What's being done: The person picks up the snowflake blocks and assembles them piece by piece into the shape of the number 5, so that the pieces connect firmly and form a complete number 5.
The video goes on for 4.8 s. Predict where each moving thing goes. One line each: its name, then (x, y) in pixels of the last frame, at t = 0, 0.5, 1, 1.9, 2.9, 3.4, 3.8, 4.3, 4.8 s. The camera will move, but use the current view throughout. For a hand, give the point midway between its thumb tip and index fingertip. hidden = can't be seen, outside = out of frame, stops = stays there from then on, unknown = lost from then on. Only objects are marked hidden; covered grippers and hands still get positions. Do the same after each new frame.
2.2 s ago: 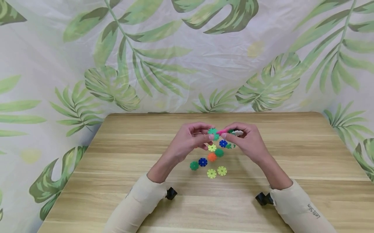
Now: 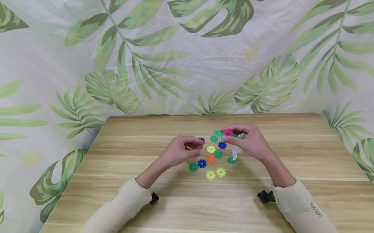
green snowflake block: (193, 167) (193, 167) (194, 167) (198, 151) (208, 130) (209, 132) (209, 131) (211, 133) (212, 132)
left hand: (196, 149) (192, 159) (190, 166) (193, 151) (203, 129) (202, 131) (203, 130) (203, 133) (205, 133)

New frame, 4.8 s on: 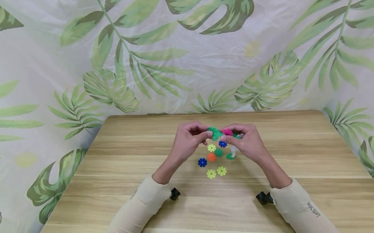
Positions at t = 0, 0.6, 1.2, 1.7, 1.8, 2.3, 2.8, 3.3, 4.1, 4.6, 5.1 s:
snowflake block assembly: (234, 137) (233, 136) (234, 137) (233, 140) (232, 140) (231, 141) (229, 134) (224, 120) (208, 105) (206, 104) (205, 104)
green snowflake block: (212, 131) (211, 129) (212, 130) (210, 138) (210, 139) (212, 144) (210, 141) (206, 134) (198, 125) stops
left hand: (205, 132) (204, 130) (203, 129) (204, 139) (204, 141) (204, 146) (203, 142) (199, 133) (191, 126) stops
right hand: (213, 135) (213, 134) (213, 135) (210, 141) (209, 142) (210, 145) (215, 133) (224, 123) (225, 124) (219, 134) (216, 138)

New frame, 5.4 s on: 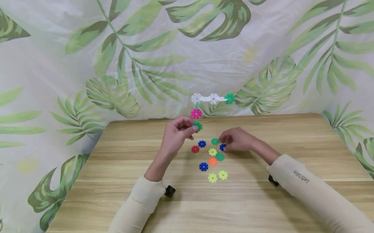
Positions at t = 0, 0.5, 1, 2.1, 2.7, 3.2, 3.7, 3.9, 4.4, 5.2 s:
snowflake block assembly: (203, 106) (205, 105) (207, 106) (211, 108) stops
green snowflake block: (198, 126) (199, 126) (202, 127) (206, 130) stops
blue snowflake block: (223, 148) (226, 148) (224, 136) (218, 129) (217, 129) (217, 131) (216, 134) (216, 134) (217, 131) (217, 130)
left hand: (190, 126) (191, 126) (194, 127) (197, 129) (198, 129) (199, 131) (200, 133) (200, 133) (201, 131) (202, 129)
right hand: (215, 145) (216, 146) (216, 135) (211, 129) (211, 130) (210, 133) (209, 135) (210, 135) (211, 132) (209, 131)

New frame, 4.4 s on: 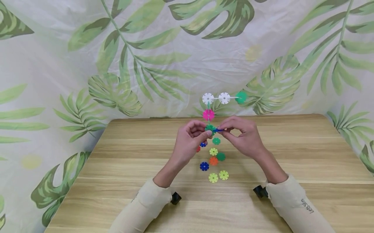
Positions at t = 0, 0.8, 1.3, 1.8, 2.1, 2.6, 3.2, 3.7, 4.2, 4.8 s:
snowflake block assembly: (213, 107) (212, 107) (203, 110) (201, 112) (200, 110) (200, 107) (202, 107) (203, 107) stops
yellow snowflake block: (224, 175) (224, 175) (224, 175) (224, 175) (224, 175) (224, 175) (224, 175) (223, 175) (225, 161) (229, 134)
right hand: (212, 131) (210, 130) (211, 129) (211, 129) (212, 128) (212, 142) (216, 165) (214, 176) (216, 160) (221, 131)

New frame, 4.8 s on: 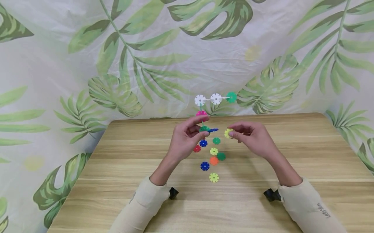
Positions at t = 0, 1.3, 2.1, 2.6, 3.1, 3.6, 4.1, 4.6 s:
snowflake block assembly: (205, 107) (207, 109) (201, 107) (206, 111) (197, 119) (204, 139) stops
green snowflake block: (204, 130) (204, 131) (204, 127) (216, 126) (215, 139) (212, 144) (211, 145) (208, 144)
blue snowflake block: (213, 130) (213, 132) (212, 126) (222, 122) (215, 133) (211, 137) (211, 138) (207, 138)
yellow snowflake block: (228, 133) (221, 130) (220, 123) (227, 116) (216, 125) (212, 130) (212, 130) (209, 130)
right hand: (221, 131) (214, 128) (215, 124) (222, 117) (212, 126) (207, 131) (208, 130) (210, 134)

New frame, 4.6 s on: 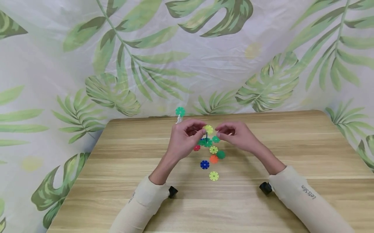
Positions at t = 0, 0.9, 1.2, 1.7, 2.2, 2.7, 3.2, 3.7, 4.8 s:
snowflake block assembly: (201, 139) (201, 139) (201, 139) (202, 141) (203, 141) (204, 144) (204, 145) (205, 147) (206, 147)
green snowflake block: (207, 143) (207, 143) (207, 143) (208, 144) (209, 145) (209, 148) (209, 149) stops
blue snowflake block: (206, 137) (206, 136) (206, 137) (207, 137) (208, 138) (209, 140) (209, 142) (210, 143) (211, 144)
yellow snowflake block: (209, 130) (208, 129) (208, 129) (209, 130) (210, 131) (211, 132) (211, 133) (212, 136) (214, 137)
green snowflake block: (221, 155) (221, 155) (222, 152) (222, 133) (221, 127) (220, 130) (219, 130) (218, 132) (219, 134)
left hand: (199, 128) (199, 128) (199, 128) (200, 129) (201, 129) (202, 131) (202, 132) (203, 134) (206, 134)
right hand: (209, 133) (213, 153) (214, 150) (214, 133) (213, 127) (213, 131) stops

